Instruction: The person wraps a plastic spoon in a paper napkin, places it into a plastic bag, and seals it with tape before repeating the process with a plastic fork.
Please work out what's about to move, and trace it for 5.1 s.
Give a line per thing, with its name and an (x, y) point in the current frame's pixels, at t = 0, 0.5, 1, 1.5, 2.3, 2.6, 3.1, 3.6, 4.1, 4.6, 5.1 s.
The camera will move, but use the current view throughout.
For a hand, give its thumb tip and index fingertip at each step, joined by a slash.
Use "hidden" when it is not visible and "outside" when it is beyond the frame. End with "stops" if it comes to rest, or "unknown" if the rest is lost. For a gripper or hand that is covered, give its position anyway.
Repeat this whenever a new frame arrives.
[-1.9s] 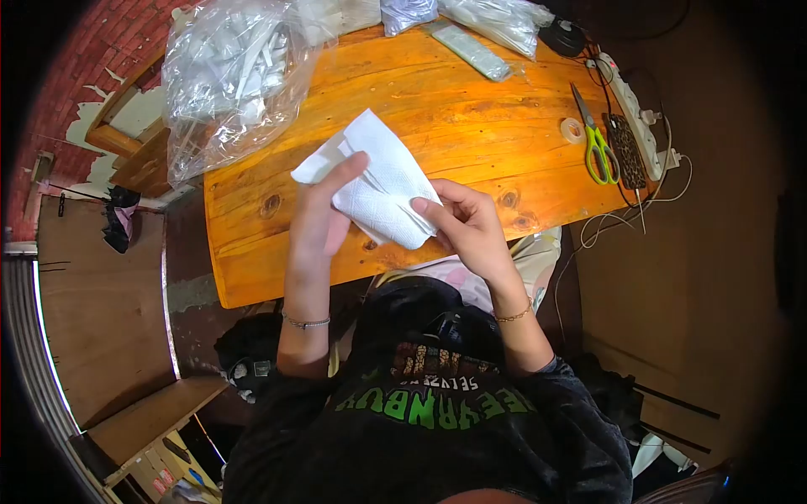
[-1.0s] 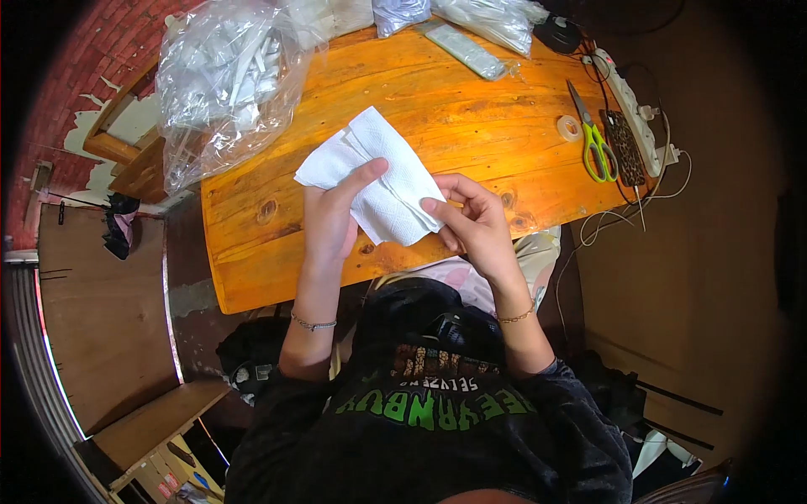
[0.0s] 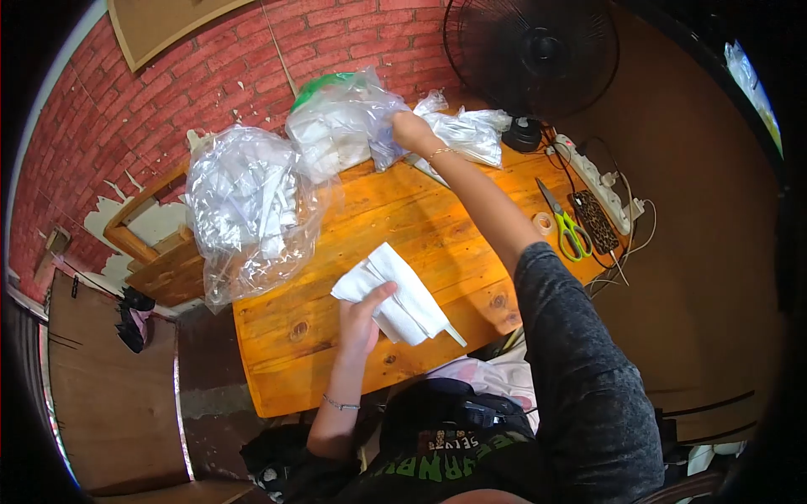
white paper napkin: (392, 294) (391, 296) (397, 298) (397, 298) (433, 300) (444, 300) (441, 292) (440, 291) (442, 290) (439, 294) (443, 301)
white plastic fork: hidden hidden hidden hidden (502, 302) (500, 307) (480, 302) (475, 290) stops
slim white plastic utensil: (419, 306) (418, 310) (422, 311) (422, 311) (470, 314) (475, 311) (467, 306) stops
left hand: (391, 285)/(382, 265) (392, 289)/(384, 269) (398, 291)/(389, 269) (399, 291)/(390, 268) (447, 291)/(436, 264) (459, 292)/(447, 263) (448, 289)/(436, 260) (451, 289)/(443, 267) (458, 286)/(453, 268) (454, 301)/(446, 275) (450, 306)/(443, 283)
right hand: (396, 130)/(394, 129) (407, 119)/(408, 115) (400, 117)/(401, 117) (403, 98)/(418, 100) (510, 316)/(513, 312) (512, 330)/(509, 318) (503, 315)/(505, 303) (497, 305)/(500, 302) (496, 304)/(495, 295) (491, 314)/(479, 311) (494, 313)/(490, 306)

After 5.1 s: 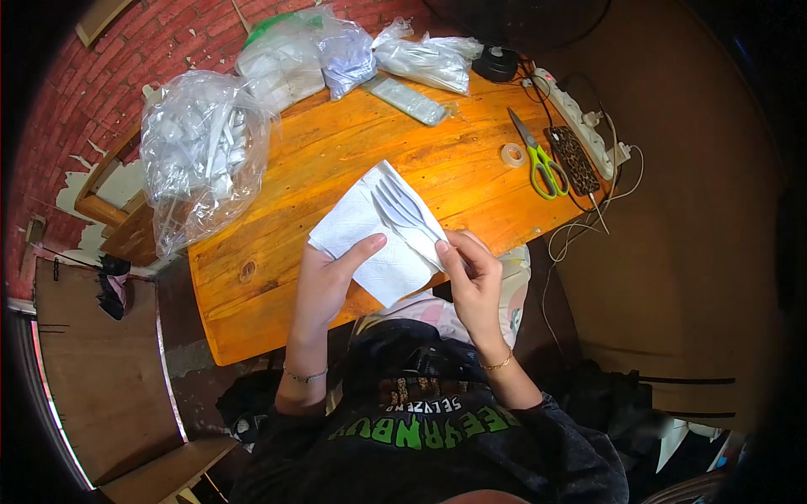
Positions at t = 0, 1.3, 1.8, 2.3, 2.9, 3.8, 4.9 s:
white paper napkin: (378, 232) (373, 241) (373, 245) (361, 233) (364, 226) (368, 224) (357, 213)
white plastic fork: (417, 222) (407, 231) hidden hidden hidden hidden (431, 244)
left hand: (382, 237)/(378, 210) (373, 241)/(372, 213) (372, 245)/(375, 215) (376, 235)/(373, 205) (387, 251)/(389, 239) (386, 245)/(393, 232) (392, 236)/(396, 218)
right hand: (440, 247)/(437, 239) (434, 248)/(434, 224) (440, 254)/(421, 226) (429, 252)/(419, 230) (427, 256)/(424, 249) (429, 249)/(428, 224) (432, 258)/(424, 236)

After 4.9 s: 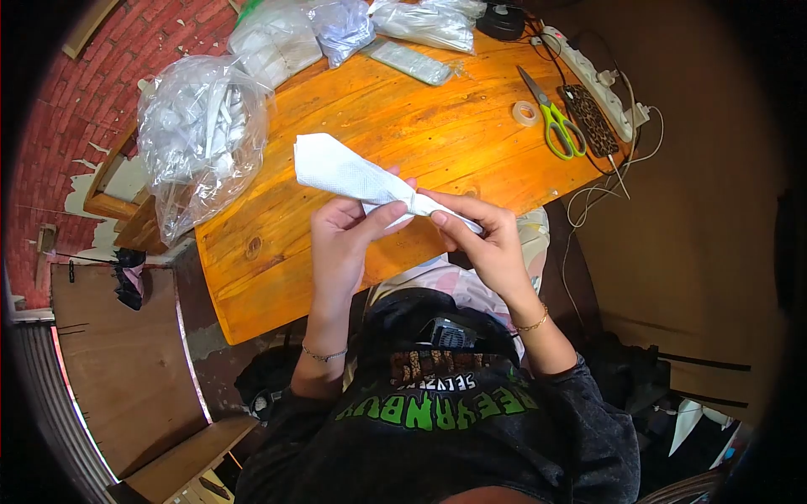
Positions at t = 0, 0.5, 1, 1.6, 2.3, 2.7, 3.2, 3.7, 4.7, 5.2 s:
white paper napkin: (353, 176) (358, 172) (364, 168) (364, 169) (431, 169) (452, 181) (455, 193) (418, 163) (329, 137) (345, 129)
white plastic fork: (435, 207) hidden hidden hidden (404, 274) (409, 267) (414, 259) (419, 251) (342, 223) (348, 211)
left hand: (391, 200)/(396, 180) (394, 204)/(396, 190) (386, 205)/(391, 191) (385, 200)/(394, 172) (418, 215)/(432, 213) (430, 223)/(441, 235) (437, 228)/(442, 237) (421, 197)/(432, 187) (333, 165)/(347, 155) (347, 156)/(361, 147)
right hand: (436, 222)/(428, 199) (420, 214)/(425, 205) (431, 217)/(428, 203) (439, 210)/(438, 189) (480, 181)/(481, 158) (487, 154)/(486, 143) (498, 143)/(482, 130) (582, 168)/(579, 164) (443, 76)/(438, 69) (431, 74)/(428, 70)

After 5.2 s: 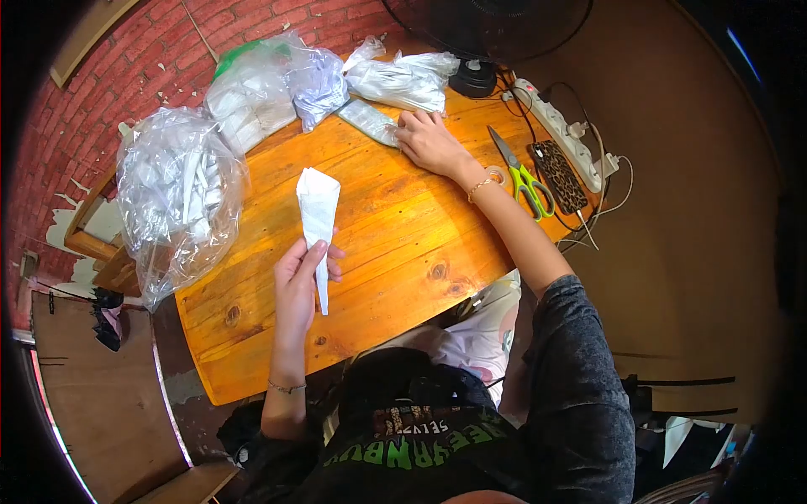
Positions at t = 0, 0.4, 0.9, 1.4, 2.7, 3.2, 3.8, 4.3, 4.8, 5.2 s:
white paper napkin: (318, 213) (310, 207) (328, 169) (330, 173) (370, 99) (375, 99) (387, 100) (436, 226) (439, 203) (440, 186)
white plastic fork: (323, 295) (311, 293) (313, 260) (316, 263) (367, 159) (367, 162) hidden hidden hidden hidden
flat pack of clear plastic sleeves: (375, 123) (379, 128) (386, 135) (384, 136) (387, 146) (390, 150) (399, 148) (383, 151) (386, 154) (384, 147)
left hand: (321, 242)/(333, 230) (312, 238)/(325, 224) (323, 202)/(336, 192) (326, 205)/(338, 196) (372, 107)/(383, 106) (377, 110)/(386, 112) (387, 112)/(394, 117) (412, 220)/(410, 219) (423, 204)/(421, 208) (423, 190)/(425, 189)
right hand: (402, 143)/(400, 138) (403, 143)/(407, 140) (412, 144)/(413, 143) (407, 145)/(409, 139) (411, 163)/(413, 161) (411, 152)/(416, 148) (423, 141)/(428, 138) (410, 158)/(410, 152) (420, 154)/(419, 149) (493, 118)/(494, 117)

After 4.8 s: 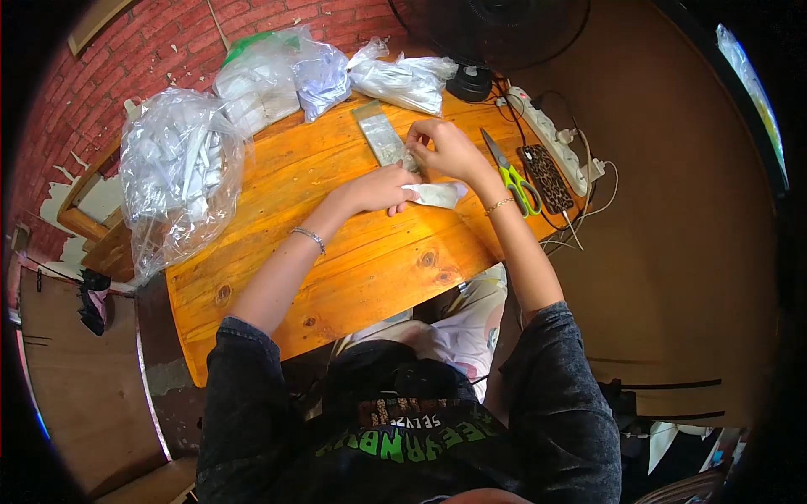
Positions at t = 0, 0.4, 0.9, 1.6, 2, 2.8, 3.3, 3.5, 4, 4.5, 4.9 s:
white paper napkin: (431, 194) (433, 179) (421, 115) (439, 205) (436, 189) (500, 198) (510, 206) (504, 207) (573, 193) (583, 191) (586, 196)
white plastic fork: hidden hidden hidden (385, 300) (403, 278) (440, 286) (443, 295) (438, 300) (457, 260) (467, 264) (467, 265)
single clear plastic sleeve: hidden (442, 134) (485, 248) (438, 297) (408, 294) (380, 291) (368, 320) (373, 320) (373, 338) (373, 341) (366, 351)
left hand: (416, 194)/(414, 198) (417, 181)/(419, 182) (412, 137)/(425, 142) (418, 233)/(441, 235) (419, 224)/(434, 211) (400, 229)/(414, 222) (393, 255)/(405, 253) (399, 262)/(405, 260) (410, 278)/(421, 272) (411, 285)/(408, 231) (417, 285)/(408, 224)
right hand: (417, 147)/(416, 142) (487, 109)/(488, 109) (558, 144)/(547, 158) (459, 222)/(464, 207) (418, 260)/(424, 244) (463, 249)/(462, 232) (473, 257)/(468, 234) (471, 258)/(466, 235) (524, 224)/(524, 203) (522, 232)/(529, 216) (517, 239)/(527, 214)

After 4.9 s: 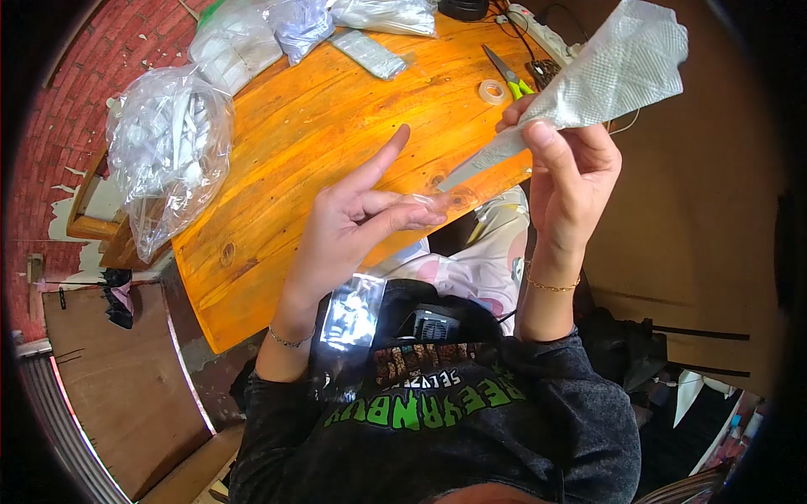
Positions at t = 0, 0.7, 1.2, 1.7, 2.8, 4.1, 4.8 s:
white paper napkin: (608, 76) (542, 62) (492, 64) (465, 77) (440, 126) (479, 149) (442, 148)
white plastic fork: (467, 170) (447, 177) (419, 201) (416, 212) (423, 235) hidden hidden
single clear plastic sleeve: (362, 290) (387, 274) (384, 264) (398, 255) (419, 246) (430, 239) (407, 241)
left hand: (413, 206)/(398, 137) (420, 196)/(400, 133) (427, 182)/(402, 117) (436, 178)/(408, 112) (446, 173)/(411, 99) (465, 186)/(474, 190) (445, 163)/(452, 149)
right hand: (527, 133)/(535, 101) (483, 129)/(484, 95) (454, 133)/(455, 116) (511, 66)/(513, 19) (470, 169)/(474, 149) (485, 144)/(495, 80) (478, 139)/(487, 103)

